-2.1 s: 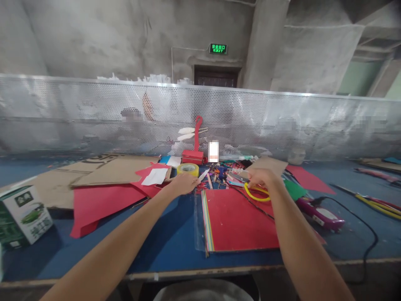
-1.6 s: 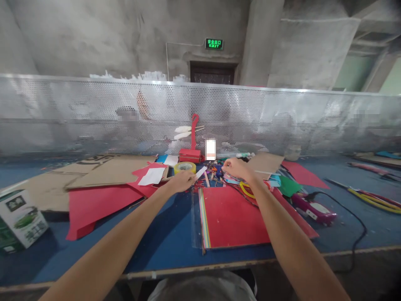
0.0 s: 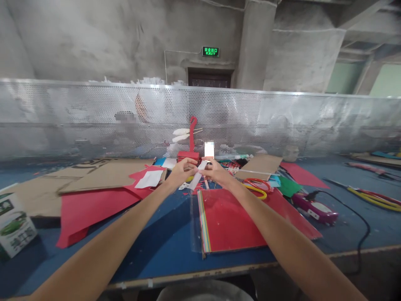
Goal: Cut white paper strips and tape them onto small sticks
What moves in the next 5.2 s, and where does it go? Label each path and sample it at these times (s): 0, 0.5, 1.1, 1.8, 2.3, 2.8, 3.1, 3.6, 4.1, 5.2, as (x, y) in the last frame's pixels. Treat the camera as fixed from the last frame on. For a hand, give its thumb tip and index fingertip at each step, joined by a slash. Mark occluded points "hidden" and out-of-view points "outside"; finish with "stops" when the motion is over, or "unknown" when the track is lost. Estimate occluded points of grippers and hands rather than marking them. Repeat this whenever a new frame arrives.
left hand: (199, 169)/(197, 165) (199, 172)/(196, 168) (200, 170)/(195, 169) (200, 171)/(200, 172) (200, 171)/(200, 173) (200, 175)/(199, 174) (200, 173)/(200, 175) (200, 174)/(200, 176) (200, 173)/(199, 176) (197, 171)/(195, 173)
right hand: (199, 171)/(201, 160) (202, 167)/(205, 161) (199, 167)/(202, 166) (199, 169)/(201, 166) (200, 170)/(202, 162) (201, 171)/(202, 162) (201, 171)/(202, 162) (201, 171)/(203, 164) (200, 170)/(203, 169) (198, 171)/(200, 172)

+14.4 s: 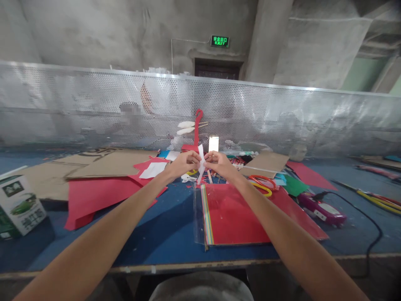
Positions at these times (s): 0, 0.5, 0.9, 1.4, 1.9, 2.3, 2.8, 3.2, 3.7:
white paper strip: (202, 164) (201, 164) (202, 164) (202, 163) (202, 162) (201, 164) (201, 163) (199, 163) (186, 164)
white paper strip: hidden hidden hidden hidden hidden hidden (198, 173) (199, 177) (206, 170)
left hand: (200, 167)/(200, 161) (198, 169)/(201, 163) (199, 169)/(201, 163) (197, 169)/(201, 162) (203, 169)/(201, 163) (200, 166)/(201, 165) (199, 163)/(199, 167) (200, 168)/(200, 168) (181, 162)/(183, 161)
right hand: (203, 164)/(205, 159) (202, 165)/(204, 160) (204, 167)/(205, 161) (205, 168)/(204, 160) (204, 169)/(205, 160) (204, 168)/(205, 160) (205, 169)/(204, 161) (202, 170)/(203, 164) (215, 170)/(214, 168)

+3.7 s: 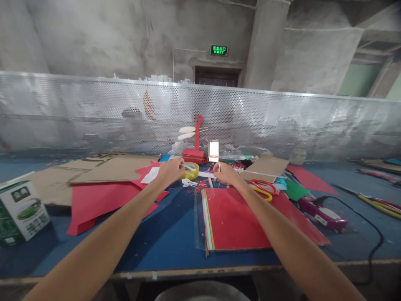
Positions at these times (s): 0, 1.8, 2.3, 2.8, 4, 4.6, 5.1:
white paper strip: (187, 168) (192, 170) (195, 169) (191, 173) (199, 174) stops
white paper strip: (207, 175) (215, 189) stops
left hand: (182, 167)/(184, 166) (189, 169)/(191, 169) (190, 169)/(190, 171) (197, 170)/(195, 172) (200, 179)/(200, 180) (200, 181)/(196, 181) (201, 178)/(199, 178)

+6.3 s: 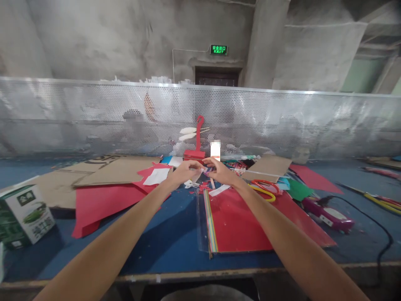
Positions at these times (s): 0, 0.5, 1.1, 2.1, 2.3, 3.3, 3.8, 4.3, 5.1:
left hand: (204, 171)/(204, 170) (202, 166)/(201, 163) (198, 169)/(199, 169) (201, 169)/(201, 169) (200, 171)/(203, 168) (198, 176)/(199, 177) stops
right hand: (205, 174)/(202, 163) (199, 172)/(199, 165) (201, 174)/(201, 174) (201, 176)/(201, 177) (201, 176)/(202, 178) (202, 180)/(202, 174) stops

